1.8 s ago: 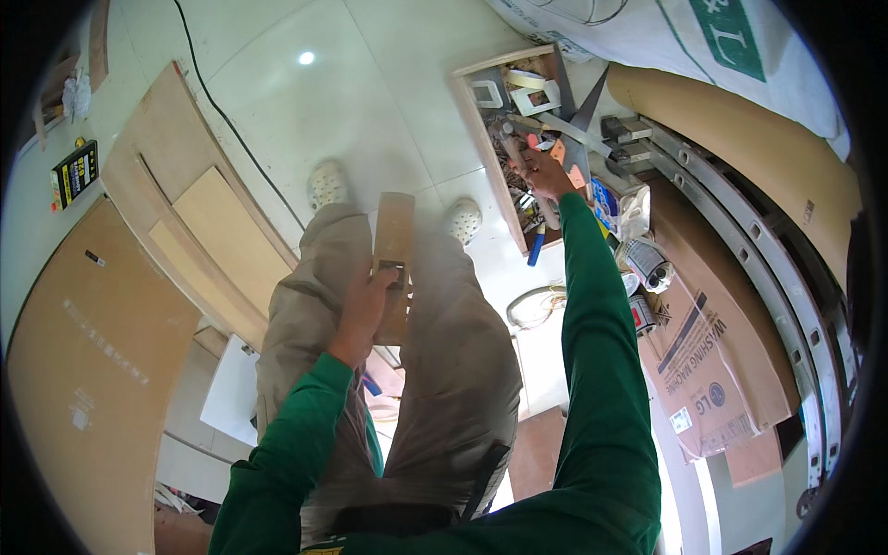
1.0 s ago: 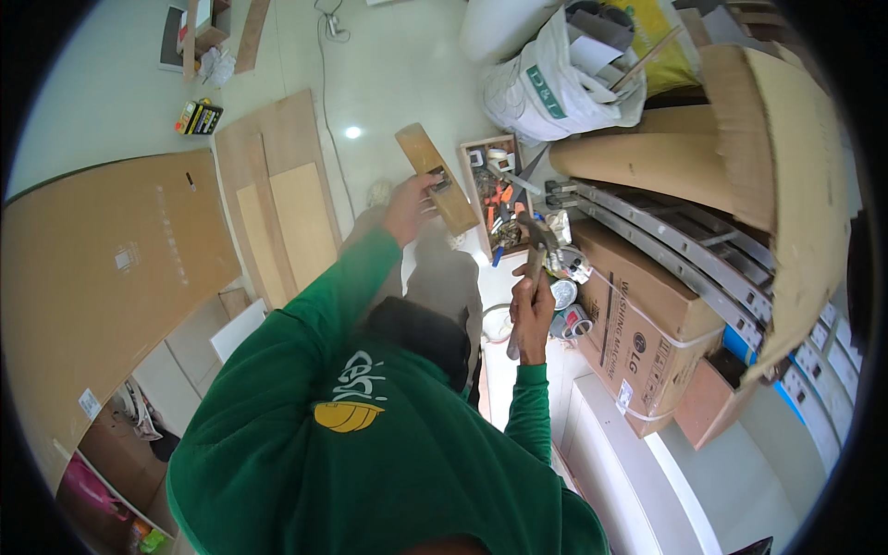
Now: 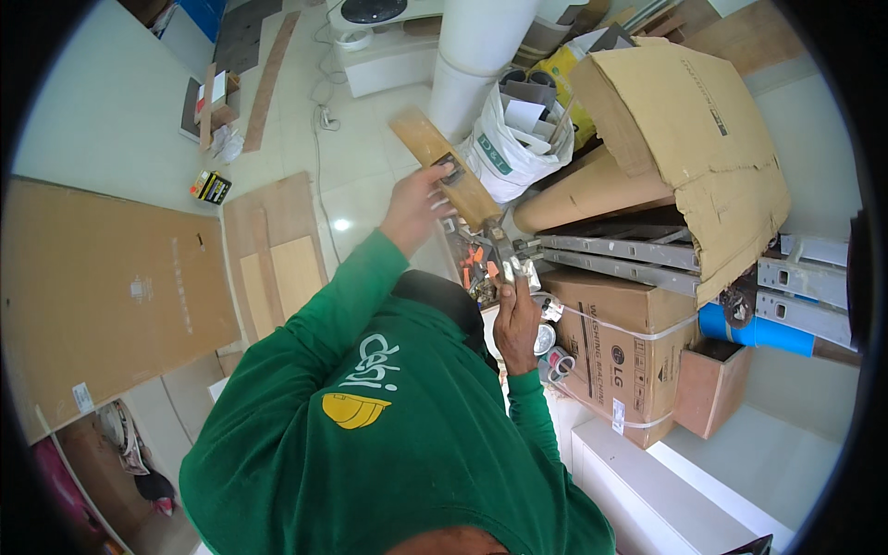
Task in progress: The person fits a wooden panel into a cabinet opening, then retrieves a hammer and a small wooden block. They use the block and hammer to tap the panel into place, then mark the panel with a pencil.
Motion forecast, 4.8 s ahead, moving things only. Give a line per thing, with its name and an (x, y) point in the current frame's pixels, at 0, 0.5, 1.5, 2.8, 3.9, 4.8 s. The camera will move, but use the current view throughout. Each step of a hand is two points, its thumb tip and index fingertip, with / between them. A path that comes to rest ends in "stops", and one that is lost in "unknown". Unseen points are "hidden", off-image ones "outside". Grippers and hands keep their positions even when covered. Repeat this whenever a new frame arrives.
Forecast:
wooden hand plane: (447, 168) (451, 164) (457, 168) (448, 158) (450, 152) (470, 155)
claw hammer with wooden handle: (509, 280) (522, 300) (515, 301) (561, 253) (491, 265) (539, 268)
left hand: (445, 165)/(445, 165) (435, 174)/(426, 136) (442, 160)/(418, 113) (473, 172)/(466, 128) (461, 153)/(450, 143) (464, 175)/(457, 140)
right hand: (507, 294)/(506, 286) (521, 300)/(513, 313) (520, 292)/(506, 304) (582, 258)/(540, 262) (484, 279)/(499, 258) (533, 276)/(530, 264)

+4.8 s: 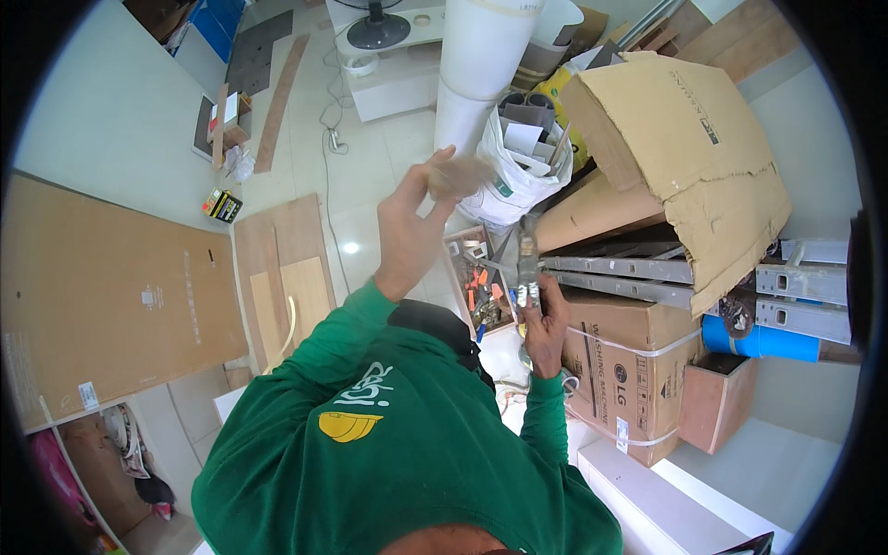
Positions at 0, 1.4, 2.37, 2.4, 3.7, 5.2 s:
wooden hand plane: (459, 178) (431, 182) (427, 194) (420, 193) (274, 227) (197, 185)
claw hammer with wooden handle: (530, 284) (480, 289) (523, 283) (518, 280) (310, 205) (385, 134)
left hand: (454, 197)/(446, 164) (443, 182)/(432, 179) (435, 192)/(431, 185) (432, 194)/(426, 186) (254, 226)/(275, 222) (201, 183)/(182, 191)
right hand: (523, 292)/(522, 281) (472, 300)/(486, 279) (525, 292)/(507, 282) (524, 291)/(509, 284) (304, 212)/(319, 221) (369, 125)/(376, 138)

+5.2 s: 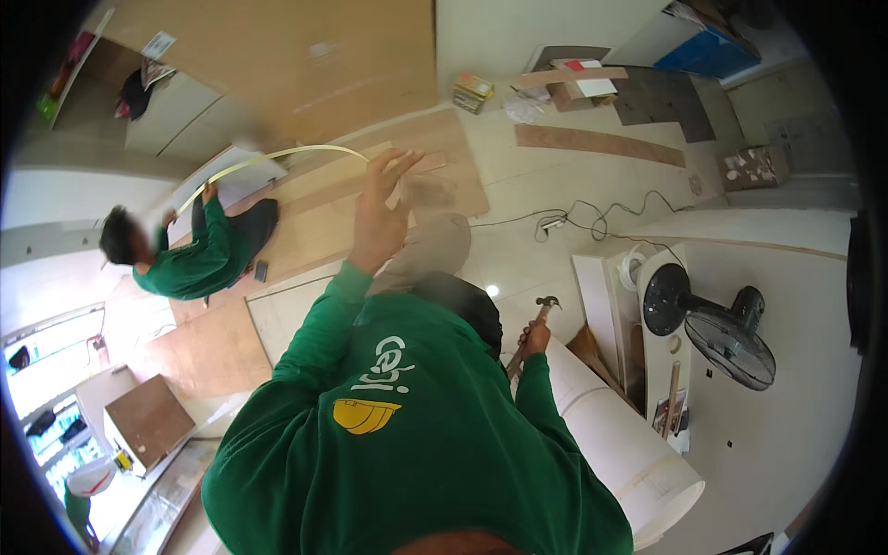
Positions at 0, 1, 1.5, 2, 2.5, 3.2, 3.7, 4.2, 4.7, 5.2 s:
wooden hand plane: (420, 187) (623, 27) (544, 91) (540, 93) (608, 87) (658, 62) (701, 81) (733, 121) (753, 165) (758, 216)
claw hammer with wooden handle: (530, 336) (568, 256) (571, 252) (665, 204) (683, 193) (703, 152) (753, 169) (758, 194) (791, 260) (813, 329)
left hand: (424, 193)/(411, 158) (630, 26)/outside (536, 71)/(532, 71) (547, 89)/(540, 91) (616, 82)/(606, 84) (669, 64)/(659, 58) (707, 87)/(700, 81) (737, 131)/(731, 124) (753, 180)/(749, 172) (761, 222)/(758, 213)
right hand: (544, 315)/(528, 323) (570, 256)/(552, 262) (554, 232)/(549, 239) (660, 198)/(651, 200) (672, 189)/(668, 193) (697, 150)/(691, 154) (745, 164)/(739, 169) (752, 190)/(747, 188) (785, 252)/(781, 249) (809, 321)/(804, 328)

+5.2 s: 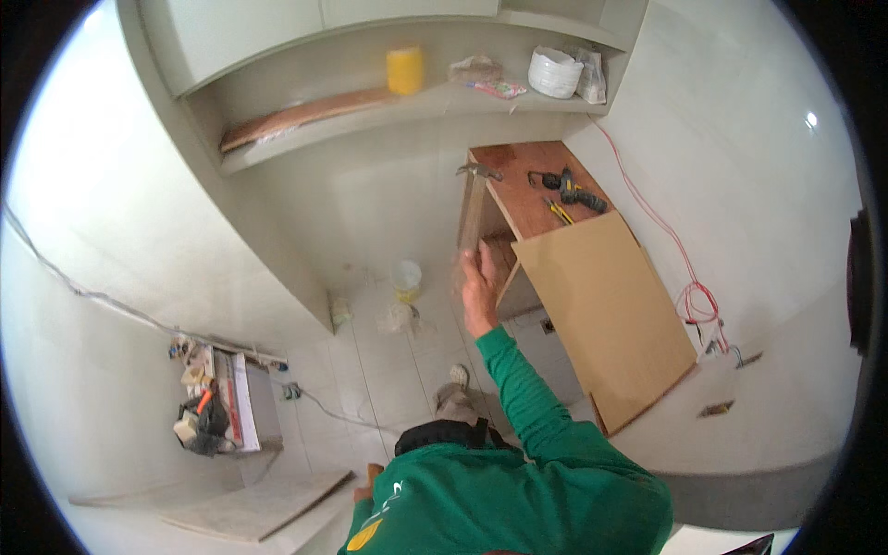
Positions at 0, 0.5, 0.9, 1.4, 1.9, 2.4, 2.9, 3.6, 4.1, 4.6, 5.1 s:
wooden hand plane: (373, 481) (366, 400) (382, 285) (538, 268) (528, 409) (507, 401) (588, 334) (614, 294) stops
claw hammer with wooden handle: (469, 222) (451, 99) (441, 93) (441, 93) (441, 93) hidden hidden hidden hidden hidden hidden
yellow pencil: hidden hidden hidden hidden hidden hidden hidden hidden (564, 349) (555, 410) (554, 413)
left hand: (378, 473)/(375, 485) (363, 394)/(354, 402) (386, 286)/(382, 286) (534, 273)/(542, 262) (548, 373)/(556, 385) (589, 390)/(593, 401) (631, 324)/(636, 331) (591, 372)/(593, 384) (581, 386)/(581, 398) (585, 396)/(586, 403) (586, 394)/(588, 401)
right hand: (476, 250)/(480, 240) (406, 116)/(429, 116) (417, 129)/(433, 121) (539, 274)/(560, 282) (531, 408)/(531, 410) (506, 379)/(505, 401) (578, 307)/(588, 327) (502, 396)/(483, 406) (581, 360)/(574, 376) (562, 409)/(562, 413) (570, 409)/(563, 415)

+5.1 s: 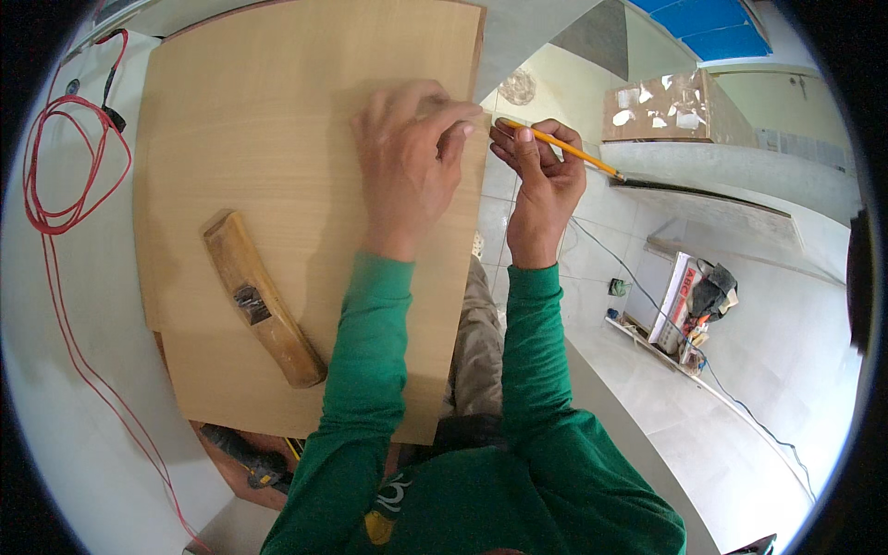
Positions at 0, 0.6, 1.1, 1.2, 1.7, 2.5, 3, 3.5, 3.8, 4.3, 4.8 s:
yellow pencil: (561, 146) (558, 137) (559, 137) (559, 136) (559, 136) (579, 166) (537, 361) (515, 386) (507, 393) (500, 389) (497, 387)
left hand: (463, 129)/(472, 113) (464, 129)/(472, 115) (462, 130)/(476, 115) (463, 129)/(476, 115) (461, 129)/(475, 116) (463, 131)/(475, 113) (450, 320)/(443, 281) (462, 315)/(456, 278) (447, 352)/(435, 317) stops
right hand: (523, 127)/(531, 126) (518, 119)/(526, 119) (516, 119)/(524, 118) (516, 117)/(524, 117) (515, 120)/(524, 119) (542, 148)/(548, 149) (504, 360)/(509, 353) (480, 390)/(486, 381) (474, 398)/(479, 389) (466, 394)/(472, 385) (465, 393)/(471, 384)

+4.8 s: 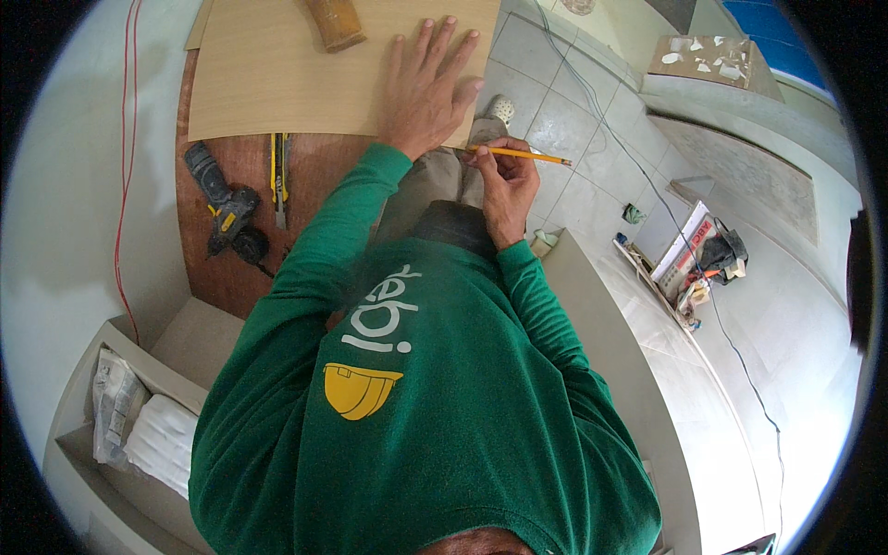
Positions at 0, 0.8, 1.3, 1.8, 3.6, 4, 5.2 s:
wooden hand plane: (334, 17) (334, 17) (334, 17) (334, 17) (334, 17) outside (501, 90)
yellow pencil: (516, 153) (517, 152) (518, 150) (587, 160) hidden hidden hidden
left hand: (483, 84)/(480, 35) (481, 85)/(478, 37) (481, 84)/(479, 37) (482, 84)/(480, 36) (285, 160)/(260, 147) (358, 21)/(308, 15) outside
right hand: (481, 150)/(490, 144) (482, 148)/(490, 143) (483, 146)/(491, 142) (559, 148)/(564, 142) unknown

